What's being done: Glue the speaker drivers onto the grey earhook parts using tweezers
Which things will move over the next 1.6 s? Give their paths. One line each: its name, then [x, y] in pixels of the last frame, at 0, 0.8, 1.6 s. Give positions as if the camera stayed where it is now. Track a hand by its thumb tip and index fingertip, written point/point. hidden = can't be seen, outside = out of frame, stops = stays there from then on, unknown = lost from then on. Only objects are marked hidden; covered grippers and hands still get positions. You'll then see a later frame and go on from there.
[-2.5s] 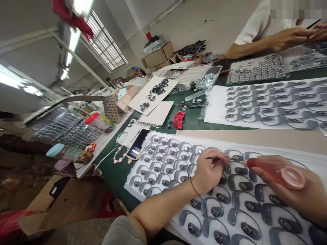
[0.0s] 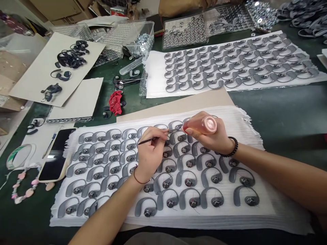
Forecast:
red translucent glue squeeze bottle: [201, 125] [204, 120] [209, 118]
right hand: [186, 131]/[188, 130] [190, 124]/[191, 125] [196, 121]/[194, 123]

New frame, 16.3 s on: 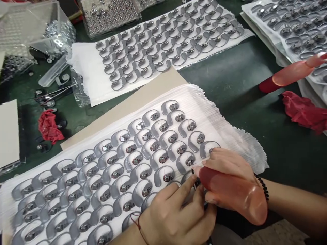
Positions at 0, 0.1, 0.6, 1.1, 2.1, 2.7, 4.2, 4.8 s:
red translucent glue squeeze bottle: [231, 192] [231, 193] [231, 194] [231, 194] [235, 195] [236, 195] [239, 192] [235, 192]
dark metal tweezers: [199, 197] [200, 198] [202, 206] [201, 205] [201, 204] [199, 205] [162, 177] [163, 178]
left hand: [206, 209]/[215, 207] [206, 209]/[214, 207] [207, 209]/[212, 204] [205, 209]/[211, 204] [203, 204]/[210, 204] [203, 203]/[209, 201] [181, 172]/[187, 171] [182, 173]/[188, 172]
right hand: [207, 202]/[202, 171] [206, 200]/[202, 170] [206, 196]/[203, 172] [202, 192]/[201, 170] [204, 194]/[204, 169] [204, 187]/[205, 170] [215, 193]/[211, 176] [206, 191]/[205, 173]

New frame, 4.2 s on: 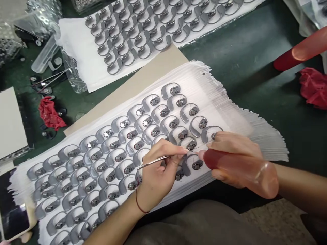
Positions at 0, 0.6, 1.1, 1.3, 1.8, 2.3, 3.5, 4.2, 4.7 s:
red translucent glue squeeze bottle: [240, 170] [235, 171] [238, 164] [239, 163] [240, 167] [245, 194] outside [226, 123] [218, 137]
dark metal tweezers: [161, 159] [163, 160] [163, 166] [164, 169] [165, 171] [164, 168] [188, 181] [187, 175] [187, 174]
left hand: [181, 155]/[187, 153] [181, 155]/[188, 154] [181, 157]/[189, 157] [181, 158]/[190, 159] [180, 159]/[190, 158] [181, 158]/[190, 157] [194, 169]/[198, 170] [192, 161]/[197, 162] [194, 161]/[197, 162]
right hand: [215, 172]/[211, 157] [205, 171]/[204, 155] [211, 164]/[213, 153] [210, 160]/[213, 152] [211, 163]/[212, 152] [208, 180]/[214, 165] [317, 89]/[279, 102] [196, 136]/[207, 136] [192, 145]/[199, 141]

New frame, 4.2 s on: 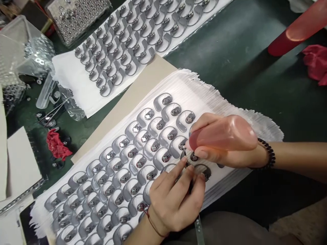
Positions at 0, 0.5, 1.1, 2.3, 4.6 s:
red translucent glue squeeze bottle: [223, 135] [217, 149] [219, 149] [221, 152] [205, 145]
left hand: [196, 177]/[201, 178] [198, 177]/[202, 178] [196, 177]/[202, 179] [196, 175]/[201, 177] [186, 181]/[188, 174]
right hand: [192, 154]/[206, 150] [192, 163]/[199, 156] [189, 158]/[200, 154] [192, 157]/[198, 148] [184, 156]/[194, 153]

